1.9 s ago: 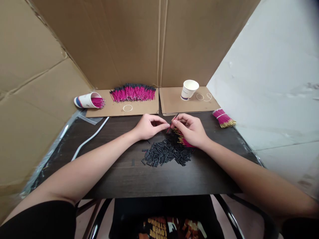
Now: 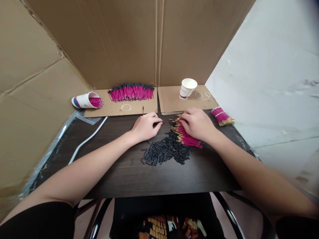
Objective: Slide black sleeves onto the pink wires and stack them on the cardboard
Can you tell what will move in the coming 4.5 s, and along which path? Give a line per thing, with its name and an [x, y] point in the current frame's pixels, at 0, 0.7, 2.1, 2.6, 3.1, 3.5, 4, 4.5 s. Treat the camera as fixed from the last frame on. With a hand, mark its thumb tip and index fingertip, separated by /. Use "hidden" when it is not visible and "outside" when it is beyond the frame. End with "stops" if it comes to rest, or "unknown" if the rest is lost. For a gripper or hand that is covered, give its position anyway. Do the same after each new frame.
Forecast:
right hand: [181, 119]/[181, 122] [179, 119]/[180, 120] [175, 120]/[173, 123] [176, 119]/[174, 122] [176, 120]/[174, 122] [175, 121]/[173, 123] [173, 122]/[172, 125] [173, 123]/[172, 125]

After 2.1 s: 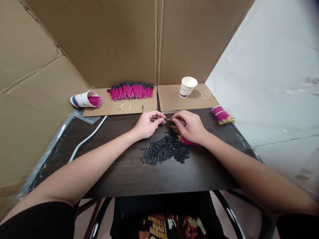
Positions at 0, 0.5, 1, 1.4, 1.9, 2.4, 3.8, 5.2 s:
left hand: [164, 120]/[165, 119] [165, 120]/[165, 119] [165, 121]/[165, 120] [166, 121]/[166, 120] [167, 122]/[167, 121] [167, 121]/[166, 120] [169, 126]/[166, 118] [172, 132]/[169, 133]

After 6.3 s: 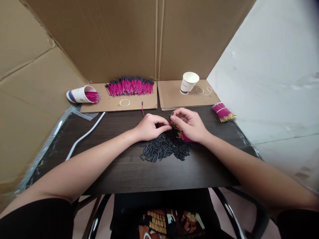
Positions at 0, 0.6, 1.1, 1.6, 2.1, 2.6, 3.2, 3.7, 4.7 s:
pink wire with brass tip: [171, 122] [171, 121] [170, 121] [170, 121] [170, 121] [170, 121] [170, 121] [170, 121] [140, 108]
small black sleeve: [172, 115] [172, 114] [172, 115] [172, 114] [172, 115] [172, 114] [173, 114] [173, 114] [139, 103]
left hand: [172, 128]/[169, 130] [172, 128]/[170, 131] [172, 128]/[169, 132] [171, 128]/[169, 130] [171, 128]/[170, 131] [171, 128]/[169, 131] [171, 127]/[169, 131] [170, 127]/[168, 130] [143, 111]/[139, 118]

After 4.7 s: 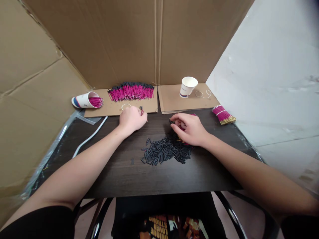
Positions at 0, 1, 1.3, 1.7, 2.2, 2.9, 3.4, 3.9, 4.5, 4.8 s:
pink wire with brass tip: hidden hidden hidden [177, 120] [174, 120] [172, 121] [172, 121] [172, 121] [171, 124] [171, 125]
small black sleeve: hidden hidden hidden hidden [166, 134] [165, 121] [165, 121] [165, 121] [167, 124] [167, 124]
left hand: [144, 115]/[140, 121] [143, 113]/[139, 117] [152, 118]/[148, 119] [166, 139]/[164, 135] [166, 134]/[165, 135] [165, 121]/[163, 122] [165, 121]/[164, 122] [165, 121]/[164, 122] [167, 124]/[166, 125] [167, 125]/[166, 126]
right hand: [174, 125]/[172, 123] [180, 122]/[180, 121] [179, 122]/[179, 121] [179, 121]/[179, 123] [178, 121]/[179, 123] [177, 122]/[177, 125] [178, 123]/[178, 125] [178, 123]/[178, 126] [176, 126]/[176, 128] [176, 126]/[176, 128]

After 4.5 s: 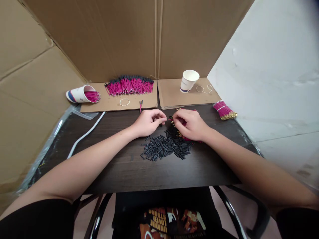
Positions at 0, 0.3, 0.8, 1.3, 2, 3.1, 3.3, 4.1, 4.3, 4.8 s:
pink wire with brass tip: [171, 119] [170, 120] [171, 120] [171, 119] [170, 118] [140, 109] [140, 111] [139, 110] [139, 105] [139, 110]
small black sleeve: [166, 119] [167, 119] [168, 120] [168, 118] [168, 115] [137, 103] [138, 103] [141, 103] stops
left hand: [167, 120]/[166, 121] [167, 121]/[166, 121] [167, 121]/[167, 122] [168, 123]/[167, 117] [172, 118]/[169, 119] [140, 106]/[137, 110] [141, 107]/[138, 110] [141, 108]/[140, 110] [143, 107]/[140, 107] [168, 129]/[168, 128]
right hand: [176, 121]/[176, 124] [176, 122]/[176, 124] [176, 123]/[176, 125] [175, 119]/[174, 122] [171, 120]/[171, 122] [172, 125]/[171, 127] [172, 125]/[171, 127] [178, 120]/[177, 121] [181, 118]/[181, 117] [179, 118]/[179, 120]

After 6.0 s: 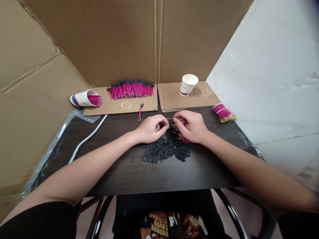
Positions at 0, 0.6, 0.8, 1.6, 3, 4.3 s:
left hand: [167, 128]/[166, 129] [166, 121]/[164, 122] stops

